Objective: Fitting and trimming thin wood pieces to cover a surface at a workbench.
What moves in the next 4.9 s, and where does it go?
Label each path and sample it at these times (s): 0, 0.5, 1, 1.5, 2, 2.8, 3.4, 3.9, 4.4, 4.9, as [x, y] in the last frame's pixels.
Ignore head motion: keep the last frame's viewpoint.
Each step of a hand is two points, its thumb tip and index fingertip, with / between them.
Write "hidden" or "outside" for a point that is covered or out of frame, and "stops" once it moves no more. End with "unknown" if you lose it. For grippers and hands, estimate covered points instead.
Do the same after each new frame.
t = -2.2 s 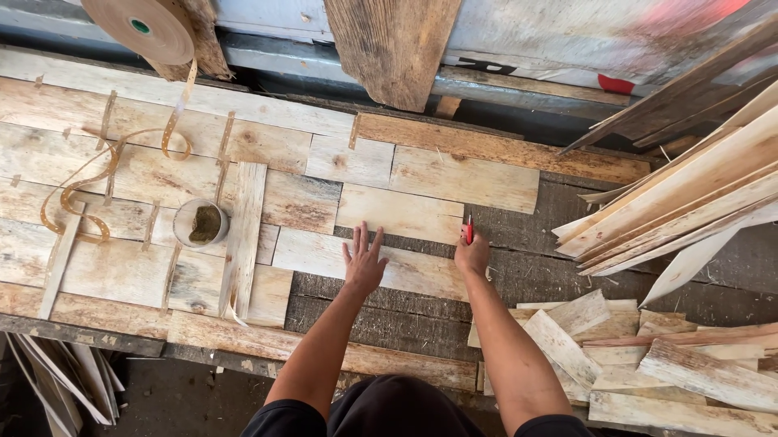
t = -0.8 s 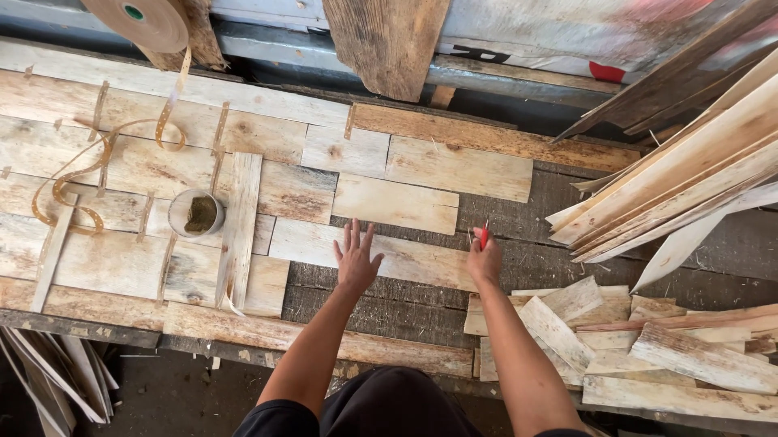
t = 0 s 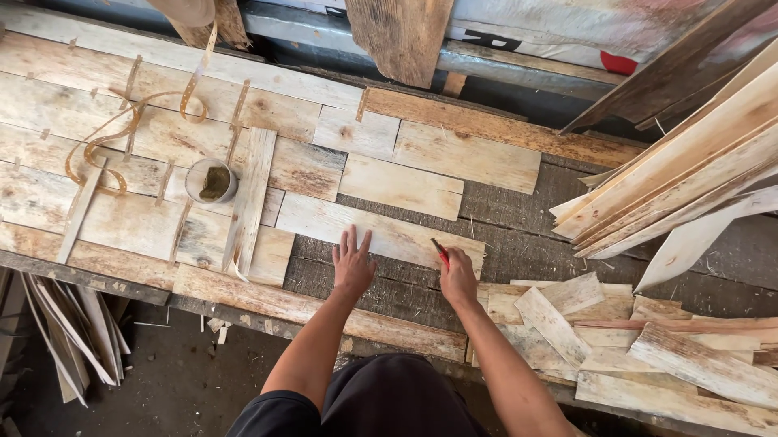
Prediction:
red utility knife: [441, 252] [457, 252] [462, 250] [416, 247] [332, 230] [328, 227] stops
long whitish veneer strip: [381, 235] [380, 236] [378, 236] [371, 236] [356, 234] stops
left hand: [376, 261]/[368, 229] [377, 258]/[366, 229] [378, 258]/[365, 230] [334, 256]/[327, 235] [263, 239]/[261, 218] [268, 232]/[262, 218] [271, 221]/[268, 220] [264, 217]/[262, 214] [264, 221]/[261, 209] [263, 219]/[282, 191]
right hand: [442, 257]/[445, 254] [458, 264]/[461, 249] [463, 258]/[463, 245] [420, 255]/[419, 242] [324, 244]/[341, 214] [318, 244]/[341, 206] [315, 244]/[338, 207] [310, 244]/[337, 207] [312, 244]/[331, 215] [313, 244]/[336, 204]

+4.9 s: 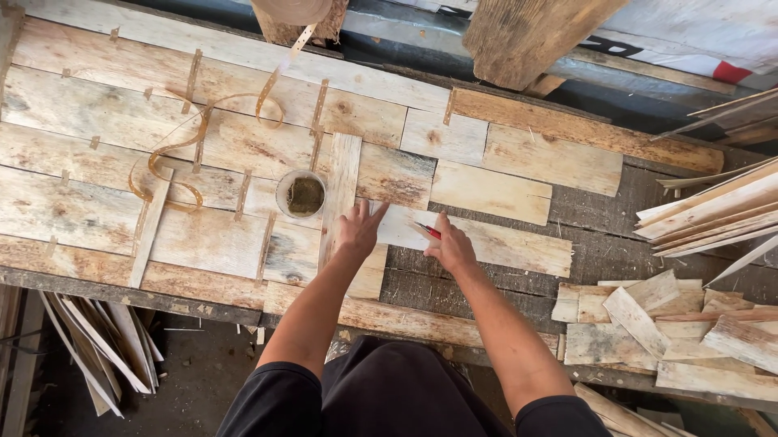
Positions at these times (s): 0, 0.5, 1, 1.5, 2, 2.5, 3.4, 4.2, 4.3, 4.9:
red utility knife: [432, 232] [432, 228] [446, 225] [420, 211] [408, 208] [406, 207] [410, 208] [414, 208] stops
left hand: [366, 228]/[386, 199] [370, 227]/[386, 201] [375, 216]/[388, 196] [384, 223]/[387, 195] [385, 221]/[388, 194] [383, 221]/[391, 196] [376, 215]/[393, 199] stops
right hand: [423, 252]/[443, 211] [425, 234]/[440, 224] [442, 235]/[450, 232] [428, 215]/[420, 202] [414, 211]/[407, 202] [417, 211]/[407, 203] [421, 210]/[410, 205] stops

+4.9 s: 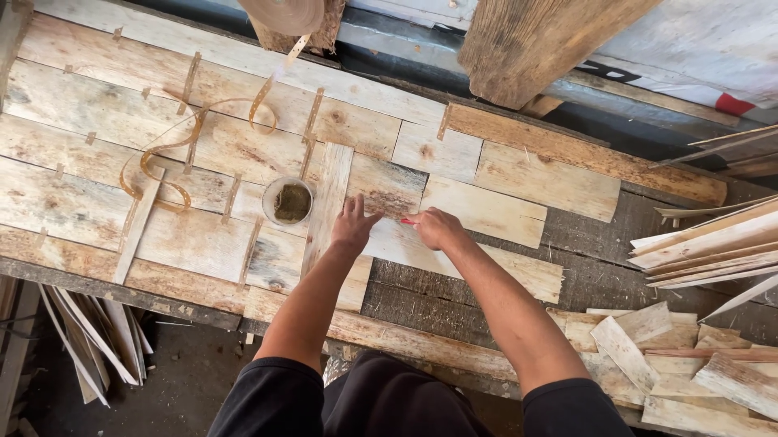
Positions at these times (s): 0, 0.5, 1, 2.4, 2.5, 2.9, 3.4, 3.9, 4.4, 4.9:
red utility knife: [407, 221] [409, 221] [416, 222] [400, 218] [399, 217] [414, 217] [398, 217] [402, 220] [398, 214] [431, 231]
right hand: [415, 225]/[405, 218] [419, 226]/[409, 219] [434, 223]/[416, 220] [400, 227]/[405, 221] [400, 226]/[406, 220] [415, 221]/[416, 222] [399, 227]/[406, 220] [404, 226]/[406, 217] [397, 223]/[403, 219] [428, 235]/[431, 232]

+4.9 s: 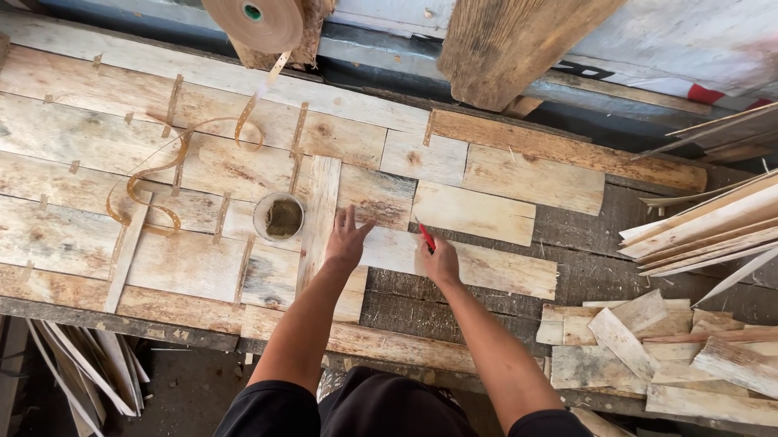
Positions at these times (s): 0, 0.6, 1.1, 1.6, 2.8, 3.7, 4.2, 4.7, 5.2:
red utility knife: [425, 235] [430, 247] [408, 291] [413, 278] [371, 267] [366, 266] stops
left hand: [349, 238]/[376, 219] [342, 250]/[345, 238] [355, 284]/[354, 256] [344, 268]/[363, 252] stops
right hand: [423, 239]/[425, 237] [422, 257]/[424, 254] [405, 305]/[408, 301] [410, 289]/[417, 287] [377, 275]/[375, 263] [374, 274]/[370, 263] [376, 271]/[369, 261] stops

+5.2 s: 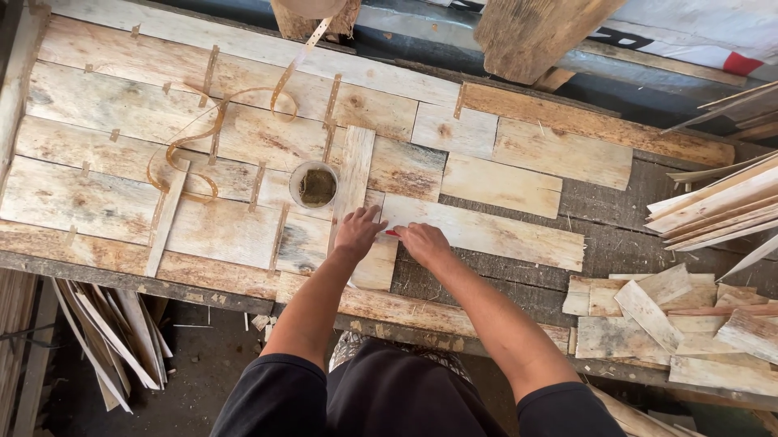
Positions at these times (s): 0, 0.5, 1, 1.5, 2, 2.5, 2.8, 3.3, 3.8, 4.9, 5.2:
red utility knife: [393, 233] [393, 232] [396, 233] [395, 232] [401, 235] [408, 235] [412, 236] [398, 234] [390, 233] [395, 233] [425, 238]
right hand: [408, 237]/[398, 230] [408, 236]/[397, 230] [411, 238]/[402, 232] [414, 236]/[404, 231] [418, 238]/[410, 233] [423, 240]/[418, 236] [427, 241]/[421, 237] [407, 243]/[404, 234] [400, 241]/[396, 233] [410, 238]/[402, 234] [429, 246]/[433, 250]

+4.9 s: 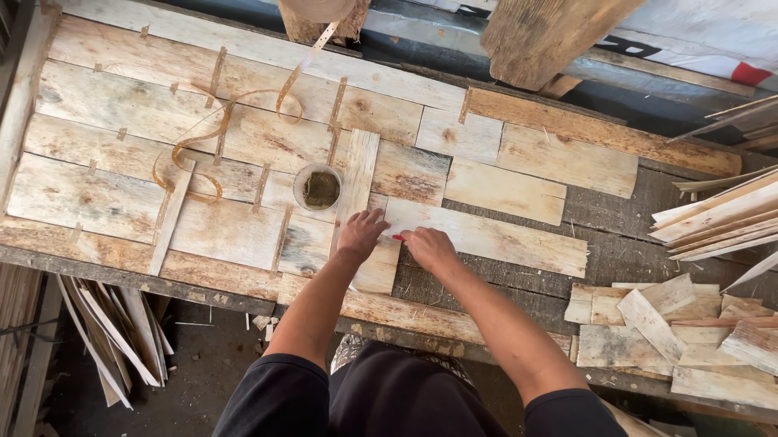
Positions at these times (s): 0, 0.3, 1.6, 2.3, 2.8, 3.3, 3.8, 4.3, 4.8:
red utility knife: [399, 237] [428, 242] [446, 236] [450, 233] [469, 226] [547, 213] [548, 211] [550, 213] [573, 213]
left hand: [376, 244]/[387, 225] [376, 244]/[386, 224] [388, 241]/[388, 223] [423, 239]/[424, 198] [418, 236]/[423, 198] [461, 222]/[445, 190] [464, 224]/[447, 190] [453, 209]/[436, 188] [450, 208]/[446, 182]
right hand: [414, 242]/[406, 238] [433, 250]/[436, 254] [450, 247]/[452, 242] [456, 245]/[459, 245] [469, 235]/[465, 235] [546, 218]/[543, 220] [549, 215]/[547, 217] [551, 218]/[545, 218] [558, 211]/[565, 214]

